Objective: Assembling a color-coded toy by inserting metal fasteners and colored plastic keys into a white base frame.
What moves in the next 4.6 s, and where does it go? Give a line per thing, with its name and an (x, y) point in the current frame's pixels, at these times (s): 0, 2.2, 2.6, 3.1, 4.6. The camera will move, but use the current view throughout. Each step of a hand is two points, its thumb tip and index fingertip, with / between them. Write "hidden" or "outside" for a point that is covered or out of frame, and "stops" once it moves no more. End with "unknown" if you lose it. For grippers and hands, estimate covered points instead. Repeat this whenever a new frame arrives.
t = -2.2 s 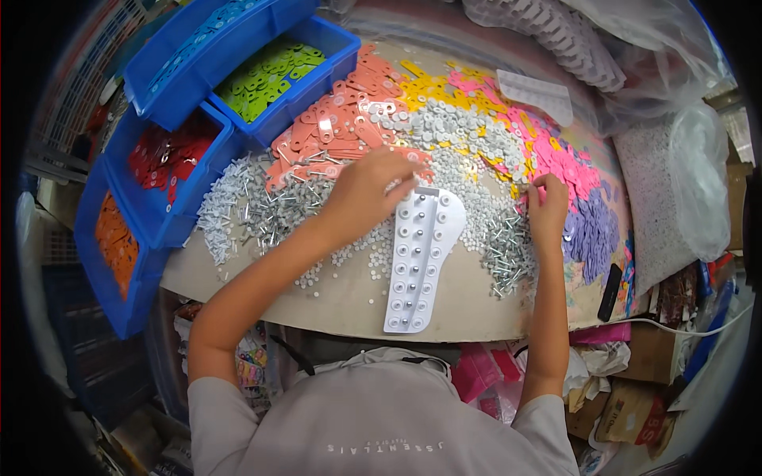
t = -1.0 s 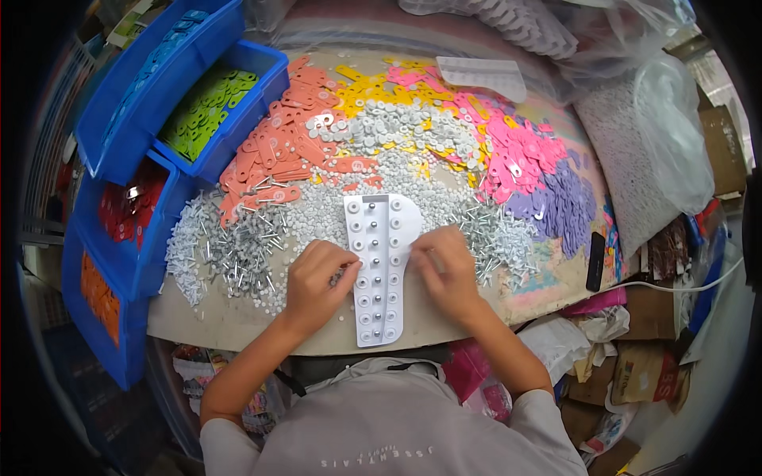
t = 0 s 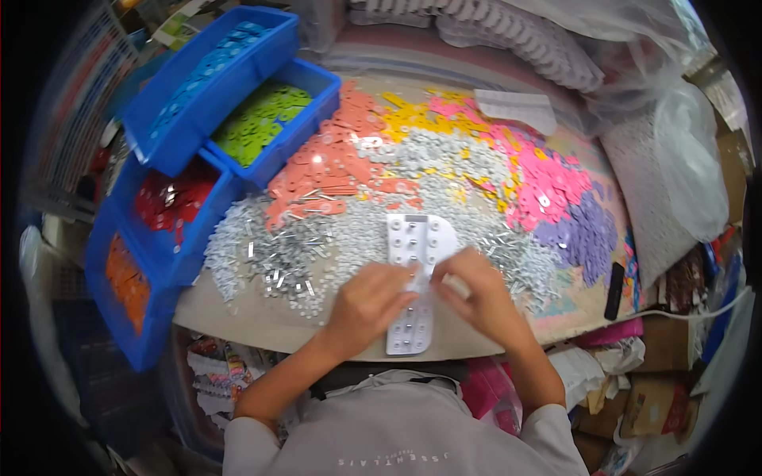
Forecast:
left hand: (408, 294)/(409, 276) (393, 226)/(390, 219) (398, 298)/(395, 294) (396, 301)/(398, 293) (396, 253)/(399, 246)
right hand: (448, 278)/(449, 271) (447, 268)/(448, 260) (437, 295)/(437, 287) (430, 299)/(432, 292) (507, 195)/(512, 194)

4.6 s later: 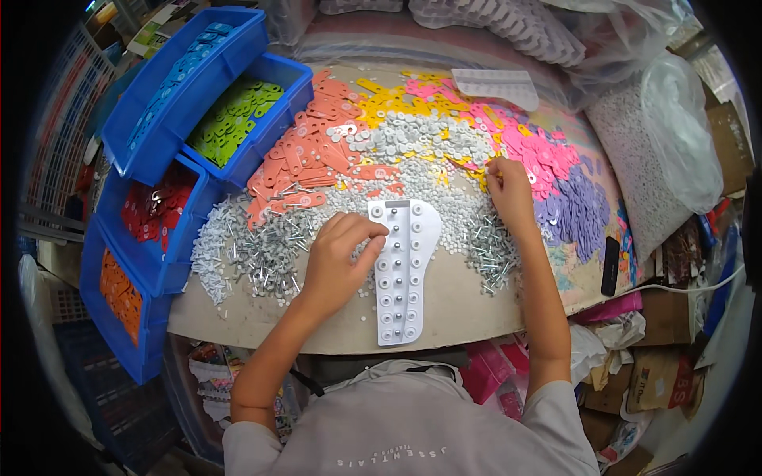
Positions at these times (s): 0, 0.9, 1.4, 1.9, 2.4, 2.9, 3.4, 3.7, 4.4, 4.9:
left hand: (378, 242)/(380, 235) (387, 323)/(385, 315) (390, 322)/(386, 317) (390, 303)/(385, 299) (390, 309)/(388, 298) (379, 300)/(381, 295) (347, 279)/(348, 264) (344, 279)/(346, 267) (402, 335)/(400, 322) (383, 331)/(378, 328)
right hand: (490, 174)/(495, 173) (424, 312)/(426, 310) (420, 318)/(425, 314) (422, 299)/(426, 296) (421, 300)/(426, 296) (429, 302)/(426, 296) (507, 180)/(508, 171) (503, 175)/(508, 172) (415, 332)/(415, 328) (431, 323)/(433, 319)

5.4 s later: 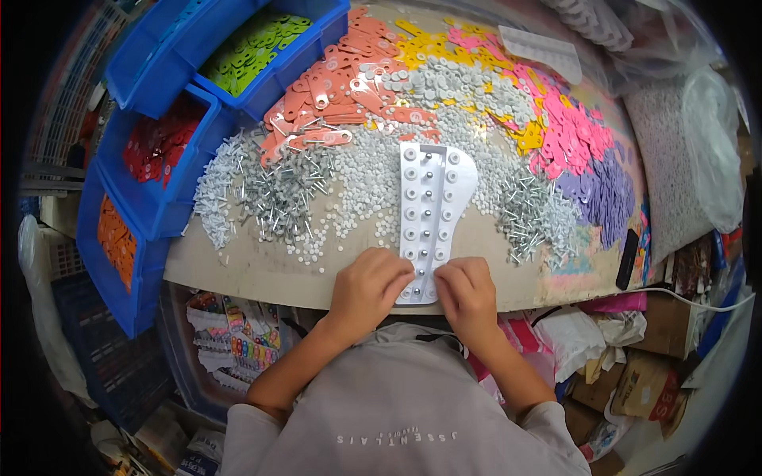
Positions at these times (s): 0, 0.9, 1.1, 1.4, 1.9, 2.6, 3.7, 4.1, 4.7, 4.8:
left hand: (407, 276)/(402, 271) (402, 278)/(404, 271) (391, 244)/(390, 236) (357, 84)/(360, 71) (369, 78)/(367, 73) (411, 310)/(414, 299) (380, 277)/(379, 269) (370, 262)/(365, 253) (229, 302)/(217, 296) (167, 298)/(160, 292)
right hand: (441, 280)/(441, 273) (439, 281)/(439, 270) (439, 278)/(440, 270) (472, 259)/(474, 254) (484, 252)/(487, 247) (448, 297)/(450, 295) (442, 289)/(444, 285) (461, 227)/(458, 223) (200, 169)/(197, 152) (209, 174)/(205, 155)

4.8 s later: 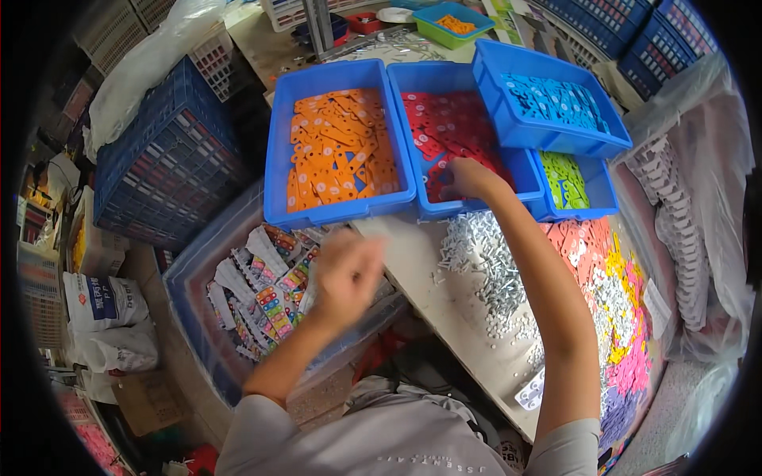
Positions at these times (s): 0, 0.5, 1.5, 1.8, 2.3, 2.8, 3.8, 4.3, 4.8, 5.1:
red key: hidden (524, 218) (571, 337) stops
orange key: hidden (353, 154) (581, 329) stops
blue key: hidden hidden hidden hidden hidden hidden (538, 68) (582, 336) (574, 345) (575, 351)
green key: hidden hidden hidden hidden hidden hidden (615, 308) (588, 374) (567, 358) (566, 358)
left hand: (380, 251)/(380, 240) (354, 161)/(344, 159) (574, 320)/(571, 312) (571, 323)/(576, 310) (567, 98)/(571, 86) (495, 113)/(495, 106) (527, 66)/(524, 68) (560, 327)/(557, 323) (555, 335)/(555, 328) (557, 345)/(557, 336)
right hand: (445, 195)/(451, 180) (539, 230)/(544, 226) (565, 338)/(581, 332) (565, 336)/(596, 327) (585, 324)/(604, 314) (550, 196)/(554, 187) (604, 315)/(607, 304) (573, 376)/(579, 373) (553, 359)/(561, 361) (550, 359)/(572, 363)

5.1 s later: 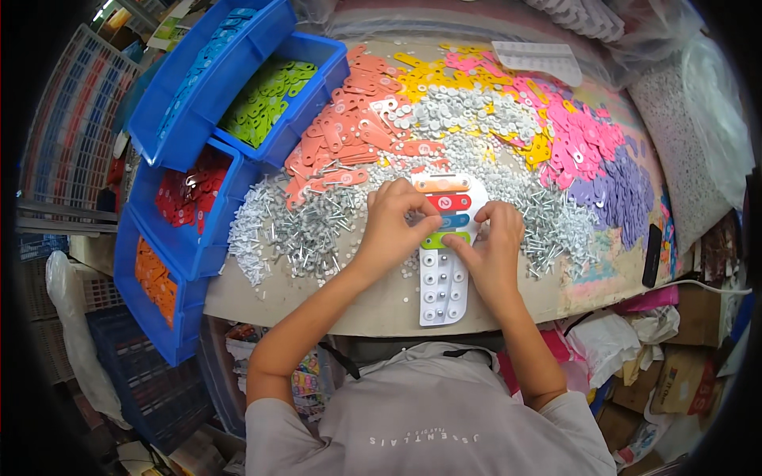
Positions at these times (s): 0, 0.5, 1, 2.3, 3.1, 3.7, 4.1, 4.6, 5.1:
yellow key: hidden hidden hidden hidden (522, 195) (495, 264) (462, 298) (470, 285) (461, 280)
left hand: (437, 224)/(428, 217) (422, 194)/(413, 185) (414, 150)/(407, 144) (443, 261)/(432, 257) (438, 255)/(430, 253) (460, 295)/(455, 291) (454, 306)/(447, 310) (442, 297)/(442, 265) (430, 291)/(441, 260)
right hand: (449, 241)/(478, 222) (450, 240)/(477, 219) (518, 190)/(519, 180) (487, 164)/(501, 163) (520, 202)/(532, 205) (508, 276)/(510, 267) (478, 312)/(475, 296) (487, 278)/(481, 286) (485, 272)/(474, 280)

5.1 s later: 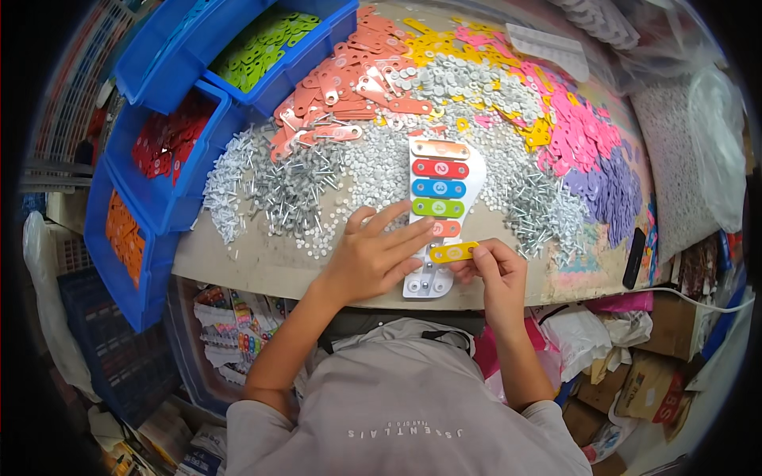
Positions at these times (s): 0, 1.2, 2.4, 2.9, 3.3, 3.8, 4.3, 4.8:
yellow key: (454, 252) (436, 247) stops
pink key: hidden hidden (501, 113) (527, 162) (438, 266) (426, 266) stops
left hand: (416, 262)/(431, 230) (413, 264)/(398, 221) (430, 299)/(420, 254) (431, 298)/(420, 248) (411, 263)/(403, 233) (411, 262)/(401, 230) (402, 262)/(397, 239) (400, 265)/(394, 244)
right hand: (477, 247)/(463, 255) (481, 235)/(487, 234) (508, 116)/(508, 110) (526, 163)/(527, 144) (455, 266)/(468, 266) (444, 265)/(462, 265) (570, 180)/(579, 168) (571, 211)/(581, 211)

